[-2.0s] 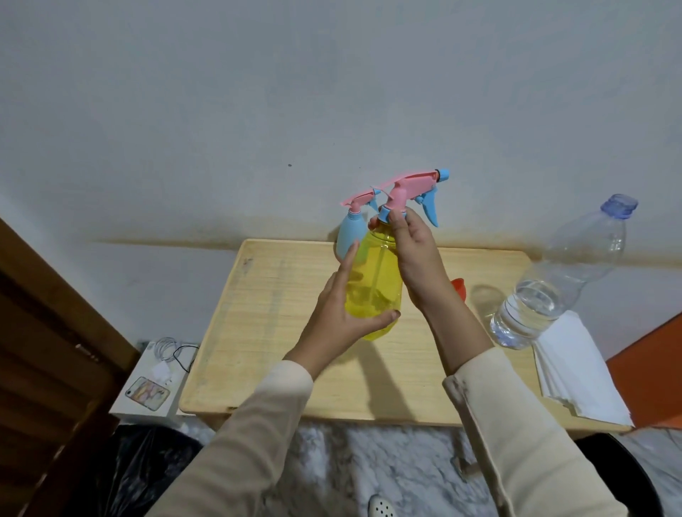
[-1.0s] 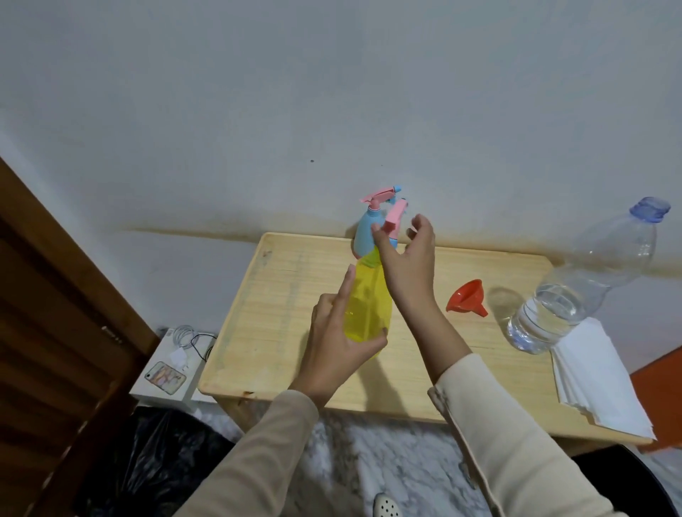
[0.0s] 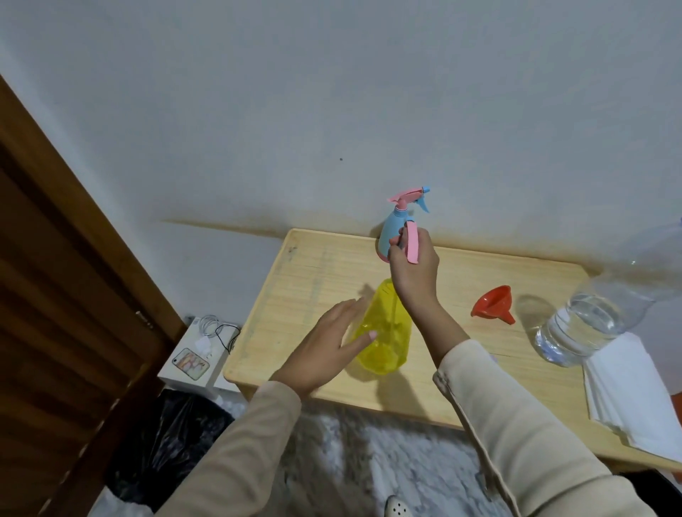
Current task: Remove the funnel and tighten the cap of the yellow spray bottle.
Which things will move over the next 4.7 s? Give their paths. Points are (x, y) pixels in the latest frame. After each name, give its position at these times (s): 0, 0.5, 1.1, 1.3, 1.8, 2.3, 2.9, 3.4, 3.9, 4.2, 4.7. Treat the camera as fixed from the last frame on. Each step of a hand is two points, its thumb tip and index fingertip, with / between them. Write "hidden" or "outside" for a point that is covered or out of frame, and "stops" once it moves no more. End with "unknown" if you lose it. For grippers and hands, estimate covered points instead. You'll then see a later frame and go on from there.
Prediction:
yellow spray bottle: (388, 320) (361, 368) (352, 393) (348, 398) (342, 403) (346, 411) (378, 311) (439, 241) (450, 220) (450, 221) (450, 210)
left hand: (375, 329)/(367, 290) (314, 346)/(301, 338) (290, 370)/(280, 372) (286, 375)/(275, 376) (281, 383)/(272, 380) (284, 383)/(274, 381) (380, 323)/(374, 301) (453, 262)/(444, 235) (463, 234)/(447, 220) (462, 230)/(449, 214) (418, 247)/(400, 228)
right hand: (395, 244)/(396, 238) (349, 296)/(353, 294) (336, 314)/(340, 316) (332, 318)/(336, 319) (332, 324)/(328, 313) (329, 326)/(326, 325) (374, 250)/(387, 241) (434, 219)/(457, 204) (449, 202)/(473, 197) (450, 208)/(475, 193) (446, 217)/(447, 217)

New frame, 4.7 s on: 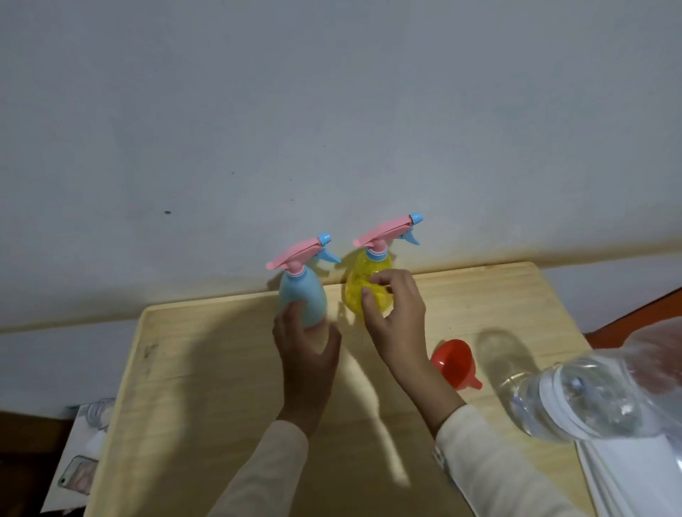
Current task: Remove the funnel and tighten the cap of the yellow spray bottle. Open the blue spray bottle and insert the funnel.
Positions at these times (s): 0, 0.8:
yellow spray bottle: (369, 277) (350, 263)
pink and blue spray head with tube: (299, 255) (318, 245)
left hand: (334, 327)/(302, 301) (314, 323)/(284, 270)
right hand: (365, 288)/(367, 280) (295, 254)/(298, 265)

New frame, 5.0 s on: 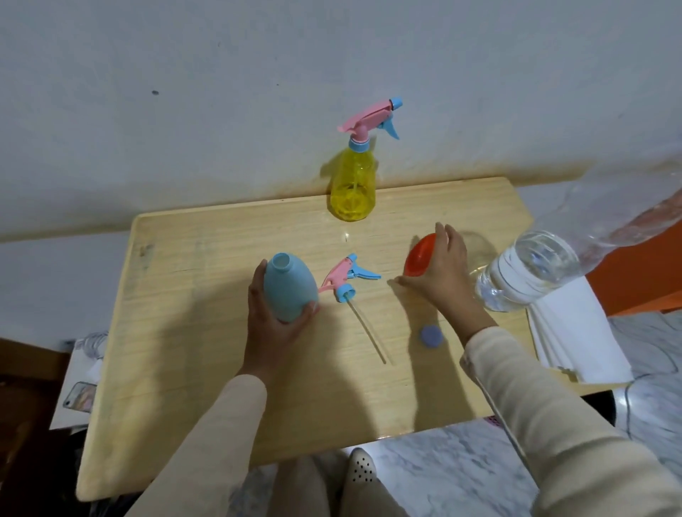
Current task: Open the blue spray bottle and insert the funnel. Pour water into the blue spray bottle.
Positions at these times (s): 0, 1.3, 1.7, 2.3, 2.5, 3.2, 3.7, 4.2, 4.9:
red funnel: (422, 256) (275, 232) (263, 241) (262, 247) (263, 247) (268, 243) stops
large clear plastic water bottle: (581, 237) (581, 237) (581, 237) (581, 237) (581, 237) (581, 237) (598, 224) (597, 214) (437, 274)
left hand: (314, 307)/(265, 260) (304, 300)/(265, 265) (299, 303)/(265, 259) (296, 305)/(278, 268) (289, 308)/(277, 265) (444, 353)/(424, 277) (681, 222)/(644, 121) outside/(653, 99) (457, 245)/(380, 184)
right hand: (394, 278)/(439, 224) (260, 262)/(290, 193) (250, 268)/(285, 205) (240, 278)/(297, 204) (246, 276)/(308, 205) (472, 381)/(522, 332) (543, 275)/(614, 236) (547, 247)/(609, 215) (432, 315)/(467, 226)

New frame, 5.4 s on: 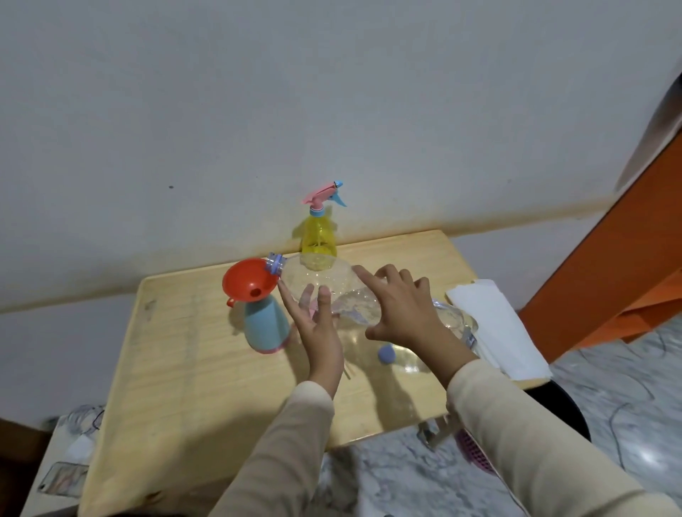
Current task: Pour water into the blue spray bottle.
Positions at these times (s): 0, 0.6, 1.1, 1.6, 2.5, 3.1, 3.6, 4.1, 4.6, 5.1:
large clear plastic water bottle: (368, 301) (382, 297) (384, 292) (385, 288) (389, 285) (387, 293) (427, 263) (470, 238) (474, 240) (475, 241)
left hand: (325, 285)/(281, 275) (321, 289)/(287, 284) (318, 289)/(285, 288) (320, 286)/(289, 285) (319, 284)/(291, 287) (329, 280)/(293, 273) (434, 242)/(395, 205) (493, 232)/(478, 183) (496, 236)/(479, 188) (503, 232)/(489, 186)
right hand: (366, 330)/(355, 263) (380, 318)/(357, 262) (383, 311)/(354, 258) (385, 306)/(354, 254) (384, 302)/(355, 250) (385, 313)/(362, 255) (420, 296)/(444, 237) (441, 263)/(475, 229) (445, 270)/(477, 232) (448, 270)/(481, 234)

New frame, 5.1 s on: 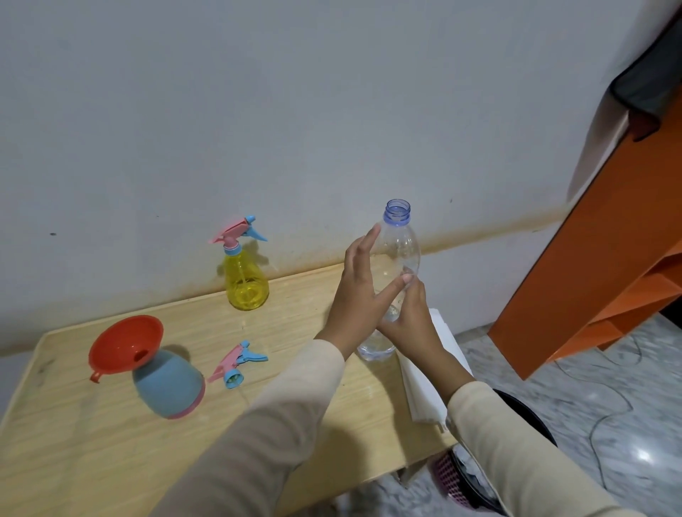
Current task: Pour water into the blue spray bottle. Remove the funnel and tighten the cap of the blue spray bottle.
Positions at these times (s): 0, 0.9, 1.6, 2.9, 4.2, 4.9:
pink and blue spray head with tube: (233, 366) (233, 366) (233, 366) (233, 366) (162, 246) (91, 276)
red funnel: (126, 344) (126, 344) (113, 346) (304, 340) (242, 349) (242, 349)
large clear plastic water bottle: (390, 279) (374, 303) stops
left hand: (409, 273)/(383, 223) (223, 355)/(200, 312) (143, 391)/(134, 373) (168, 377)/(141, 361) (163, 386)/(142, 364) (164, 381)/(138, 363)
right hand: (365, 312)/(403, 268) (257, 352)/(274, 318) (98, 378)/(134, 312) (291, 361)/(317, 308) (155, 263)/(162, 259) (87, 298)/(86, 284)

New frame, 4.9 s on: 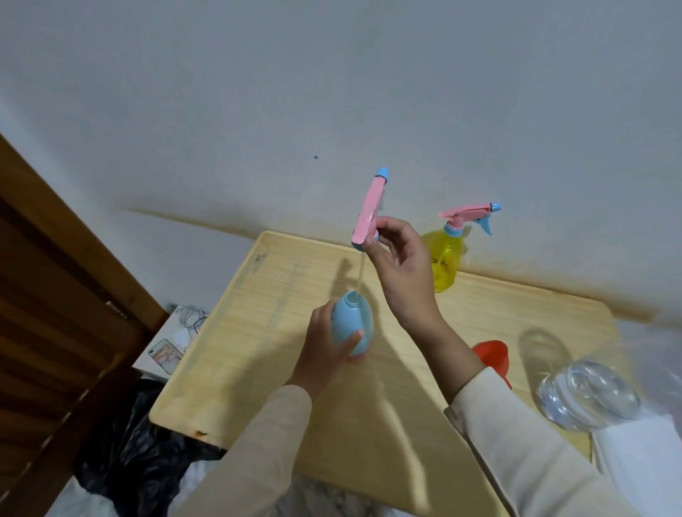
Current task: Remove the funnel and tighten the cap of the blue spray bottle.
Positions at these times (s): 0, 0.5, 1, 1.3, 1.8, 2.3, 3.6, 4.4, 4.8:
blue spray bottle: (352, 323) (347, 328) (379, 303) (393, 283) (388, 276) (380, 278) (381, 294) (383, 303) (368, 313)
pink and blue spray head with tube: (369, 216) (357, 284) (412, 251) (431, 218) (444, 204) (407, 199) (415, 201) (405, 211) (384, 219)
left hand: (364, 330)/(338, 298) (368, 343)/(338, 302) (388, 334)/(360, 279) (405, 319)/(374, 258) (406, 319)/(368, 246) (401, 324)/(358, 244) (403, 335)/(368, 244) (407, 343)/(365, 255) (396, 350)/(349, 263)
right hand: (364, 237)/(368, 224) (349, 300)/(350, 288) (399, 266)/(394, 258) (403, 237)/(413, 232) (415, 205)/(398, 203) (400, 210)/(389, 202) (393, 223)/(384, 225) (382, 231)/(386, 247) (367, 244)/(367, 255)

